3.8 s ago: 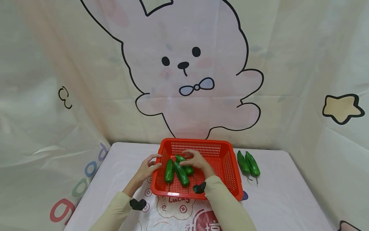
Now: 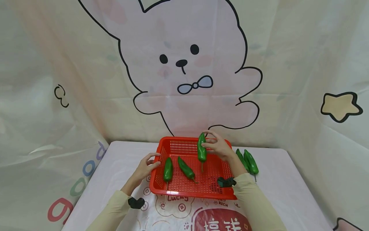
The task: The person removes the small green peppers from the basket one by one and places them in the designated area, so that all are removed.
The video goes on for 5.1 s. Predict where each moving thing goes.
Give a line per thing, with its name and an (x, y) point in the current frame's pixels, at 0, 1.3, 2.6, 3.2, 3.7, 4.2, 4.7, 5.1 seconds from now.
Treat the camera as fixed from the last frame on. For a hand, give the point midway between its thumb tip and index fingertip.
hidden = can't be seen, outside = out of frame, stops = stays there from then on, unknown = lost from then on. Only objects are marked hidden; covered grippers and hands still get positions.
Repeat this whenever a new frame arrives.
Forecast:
green pepper: (202, 148) (227, 151) (257, 161) (264, 164) (264, 163) (262, 162) stops
right hand: (205, 138) (231, 141) (263, 151) (268, 155) (268, 156) stops

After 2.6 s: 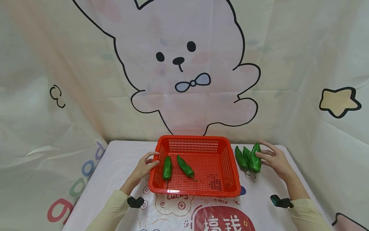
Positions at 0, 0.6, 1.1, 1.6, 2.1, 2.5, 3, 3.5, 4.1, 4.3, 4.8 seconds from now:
green pepper: (255, 158) (262, 162) (262, 160) (261, 160) stops
right hand: (262, 149) (267, 153) (267, 153) (264, 152) (263, 153) (265, 154) (274, 157) (272, 156) (264, 153) (260, 151) (248, 142)

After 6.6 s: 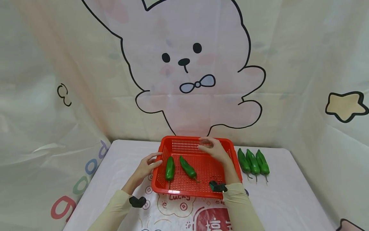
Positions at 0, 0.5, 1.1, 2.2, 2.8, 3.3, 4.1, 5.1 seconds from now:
green pepper: (187, 168) (187, 168) (187, 168) (187, 167) (185, 162) (185, 159) (187, 154) (189, 150)
right hand: (202, 144) (198, 149) (188, 158) (187, 162) (187, 153) (188, 152) (189, 146) (191, 142)

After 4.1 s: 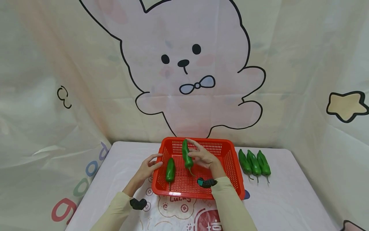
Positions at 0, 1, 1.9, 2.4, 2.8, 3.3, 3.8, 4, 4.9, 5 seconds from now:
green pepper: (187, 155) (189, 151) (200, 151) (208, 151) (219, 153) (242, 156) (261, 162) (268, 164) (280, 163) (279, 163)
right hand: (189, 148) (191, 143) (203, 141) (211, 142) (221, 144) (245, 148) (264, 155) (271, 156) (282, 157) (281, 158)

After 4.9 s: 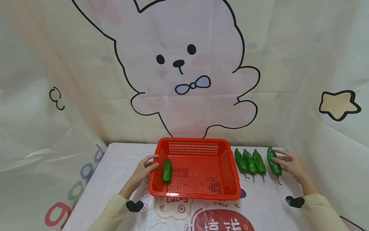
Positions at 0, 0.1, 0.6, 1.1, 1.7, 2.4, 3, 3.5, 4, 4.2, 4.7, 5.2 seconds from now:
green pepper: (274, 162) (273, 162) (270, 164) (268, 165) stops
right hand: (277, 156) (276, 156) (273, 158) (273, 160) (274, 156) (257, 152) (244, 145) (232, 140) (214, 138) (207, 141) (196, 146) (187, 148)

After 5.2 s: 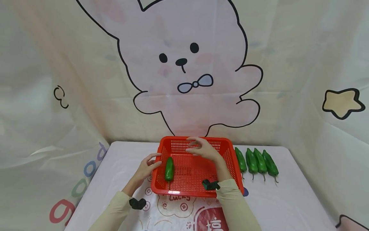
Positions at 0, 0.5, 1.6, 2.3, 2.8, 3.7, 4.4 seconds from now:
green pepper: (170, 169) (170, 169) (170, 169) (169, 169) (169, 168) (170, 166) (178, 154)
right hand: (189, 146) (180, 151) (173, 161) (169, 163) (169, 161) (170, 159) (180, 146)

